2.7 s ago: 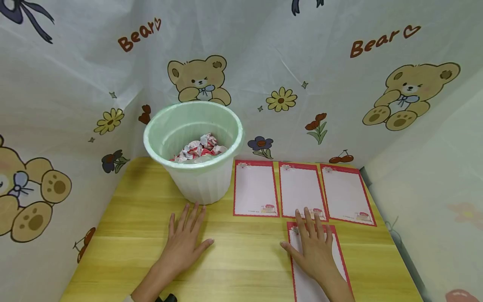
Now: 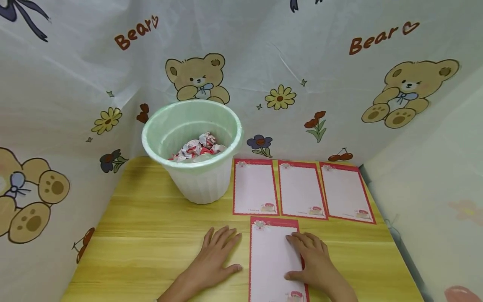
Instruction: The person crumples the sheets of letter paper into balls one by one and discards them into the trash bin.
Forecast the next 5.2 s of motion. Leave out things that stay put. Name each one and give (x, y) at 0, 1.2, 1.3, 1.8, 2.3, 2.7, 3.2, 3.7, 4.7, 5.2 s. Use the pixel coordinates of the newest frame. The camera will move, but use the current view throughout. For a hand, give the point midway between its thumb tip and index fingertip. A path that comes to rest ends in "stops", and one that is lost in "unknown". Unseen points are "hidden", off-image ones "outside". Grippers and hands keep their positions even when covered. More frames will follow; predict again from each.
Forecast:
red-bordered letter paper sheet: (277, 260) (254, 242) (254, 242) (254, 245) (255, 230) (255, 218) (254, 208) stops
left hand: (244, 252) (241, 244) (241, 244) (242, 247) (241, 229) (238, 212) (234, 193) stops
right hand: (288, 258) (266, 240) (269, 243) (271, 246) (275, 232) (279, 213) (284, 195) stops

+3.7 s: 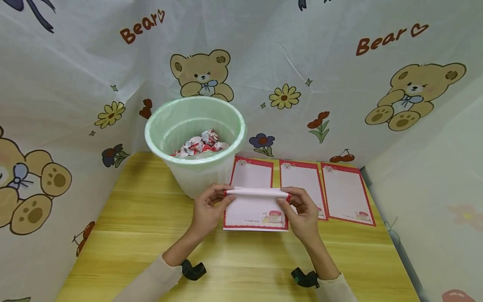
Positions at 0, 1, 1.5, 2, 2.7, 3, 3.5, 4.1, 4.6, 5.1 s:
red-bordered letter paper sheet: (256, 208) (253, 207) (255, 208) (253, 214) (252, 211) (252, 210) (252, 211) (245, 209) (248, 210) (247, 214)
left hand: (236, 194) (233, 191) (235, 192) (249, 198) (245, 191) (250, 195) (249, 198) (242, 196) (244, 196) (246, 201)

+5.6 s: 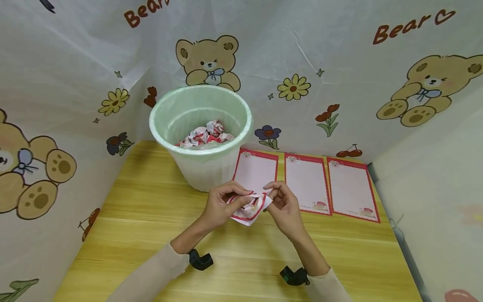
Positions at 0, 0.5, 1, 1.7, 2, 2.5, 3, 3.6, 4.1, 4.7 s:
red-bordered letter paper sheet: (251, 207) (250, 211) (259, 211) (262, 209) (260, 208) (254, 201) (256, 202) (256, 204) (256, 203) (252, 206)
left hand: (252, 198) (254, 201) (250, 201) (258, 207) (255, 205) (250, 198) (254, 202) (255, 203) (258, 201) (253, 202)
right hand: (266, 197) (266, 205) (275, 203) (272, 204) (269, 202) (265, 202) (262, 206) (264, 205) (266, 205) (261, 207)

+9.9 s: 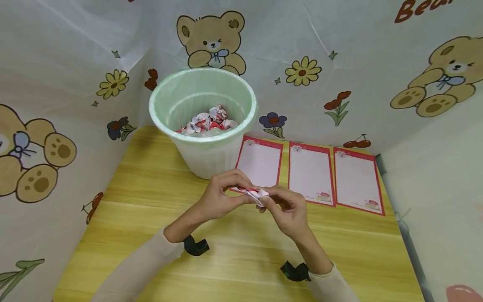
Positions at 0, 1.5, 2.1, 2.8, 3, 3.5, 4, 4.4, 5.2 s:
red-bordered letter paper sheet: (254, 195) (246, 188) (245, 192) (240, 194) (240, 194) (230, 177) (210, 139) (193, 108) (197, 96)
left hand: (257, 198) (247, 191) (247, 194) (242, 195) (241, 195) (231, 179) (209, 140) (196, 108) (200, 95)
right hand: (264, 198) (261, 177) (267, 128) (253, 100) stops

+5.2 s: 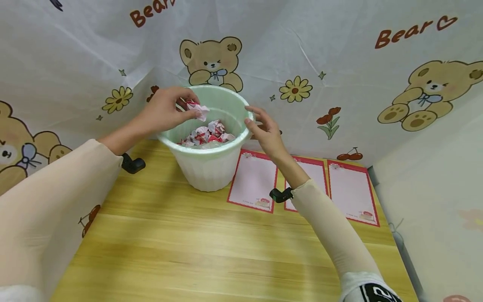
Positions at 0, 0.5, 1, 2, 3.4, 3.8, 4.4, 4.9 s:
red-bordered letter paper sheet: (254, 180) (254, 180) (254, 180) (254, 180) (255, 186) (256, 199) (255, 212) (256, 212)
left hand: (201, 109) (199, 106) (185, 101) (196, 169) (240, 196) (244, 201) (241, 211) (241, 211)
right hand: (250, 114) (250, 114) (251, 114) (272, 148) (271, 190) (272, 204) (271, 216) (273, 211)

